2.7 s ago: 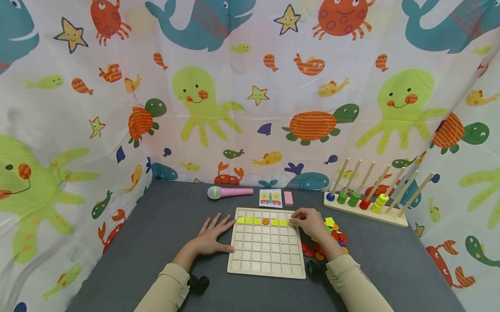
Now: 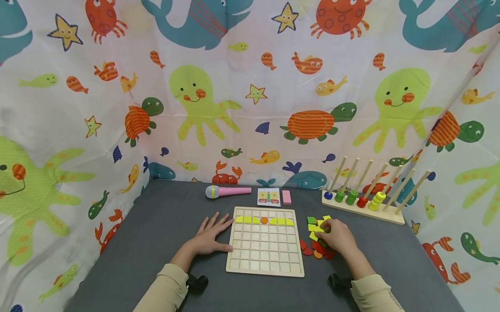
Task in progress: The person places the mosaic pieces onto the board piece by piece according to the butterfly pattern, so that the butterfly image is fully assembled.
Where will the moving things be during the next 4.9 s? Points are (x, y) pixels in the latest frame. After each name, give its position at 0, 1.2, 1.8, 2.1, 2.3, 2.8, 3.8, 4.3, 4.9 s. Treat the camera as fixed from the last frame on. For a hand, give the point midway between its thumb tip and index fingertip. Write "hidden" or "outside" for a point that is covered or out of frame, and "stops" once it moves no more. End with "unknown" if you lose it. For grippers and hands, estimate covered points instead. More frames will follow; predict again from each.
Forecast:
yellow square tile: (320, 227) (278, 220) (256, 221) (246, 221) (241, 223) (238, 226) stops
right hand: (319, 230) (279, 217) (257, 217) (249, 218) (244, 218) (239, 223) (266, 215) (290, 214) (312, 218)

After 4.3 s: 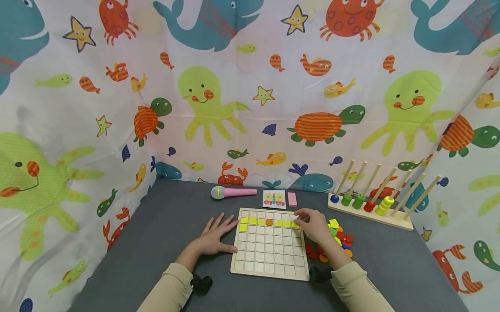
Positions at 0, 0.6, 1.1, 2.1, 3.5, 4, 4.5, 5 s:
orange round tile: hidden hidden (326, 223) (308, 221) (255, 227) stops
right hand: (295, 216) (318, 221) (323, 222) (309, 218) (256, 224) (253, 225) (261, 222) (281, 219)

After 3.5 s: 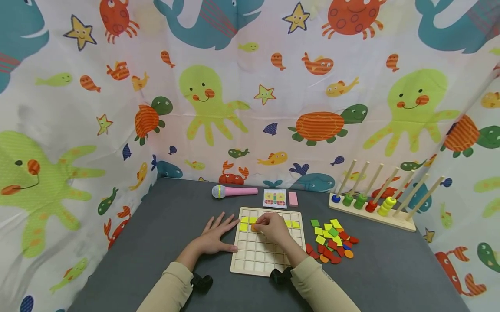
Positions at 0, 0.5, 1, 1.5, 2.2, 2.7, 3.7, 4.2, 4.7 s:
yellow square tile: (319, 231) (319, 231) (319, 231) hidden hidden (318, 230) (304, 220) (285, 223) (269, 226)
right hand: (257, 224) (254, 225) (262, 221) (282, 219) (308, 225) (319, 229) (304, 220) (287, 220) (272, 223)

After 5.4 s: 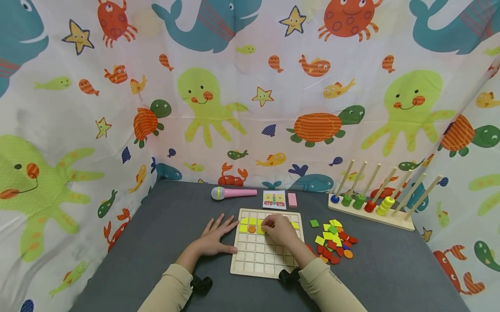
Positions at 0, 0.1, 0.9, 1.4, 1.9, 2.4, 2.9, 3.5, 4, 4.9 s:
green square tile: (314, 223) (314, 223) (314, 223) (314, 222) (314, 222) (315, 223) (281, 225) (267, 229) stops
right hand: (263, 226) (262, 226) (269, 222) (289, 218) (310, 219) (315, 222) (283, 221) (268, 225) stops

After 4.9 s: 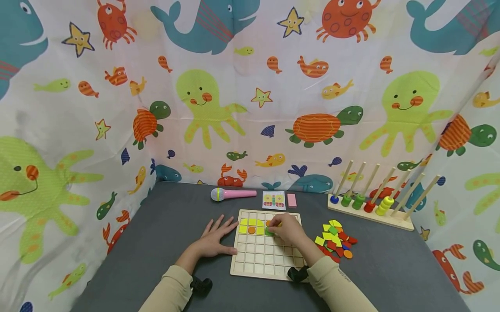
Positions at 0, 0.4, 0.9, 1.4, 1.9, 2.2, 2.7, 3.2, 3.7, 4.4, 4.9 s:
yellow square tile: (327, 236) (327, 236) (327, 236) (327, 236) (327, 235) (327, 236) (326, 234) (314, 221) (297, 222) (282, 229) (278, 231)
right hand: (269, 228) (270, 227) (288, 224) (316, 227) (329, 234) (329, 233) (328, 234) (314, 218) (298, 218) (284, 226) (279, 228)

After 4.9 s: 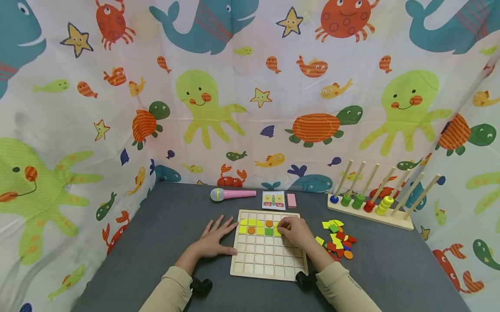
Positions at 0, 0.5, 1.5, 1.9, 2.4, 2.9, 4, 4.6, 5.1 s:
orange round tile: (340, 230) (340, 230) hidden hidden (339, 229) (339, 230) (297, 227) (285, 234) (286, 233)
right hand: (278, 228) (280, 227) (323, 220) (336, 222) (339, 229) (339, 231) (299, 225) (287, 232) (290, 231)

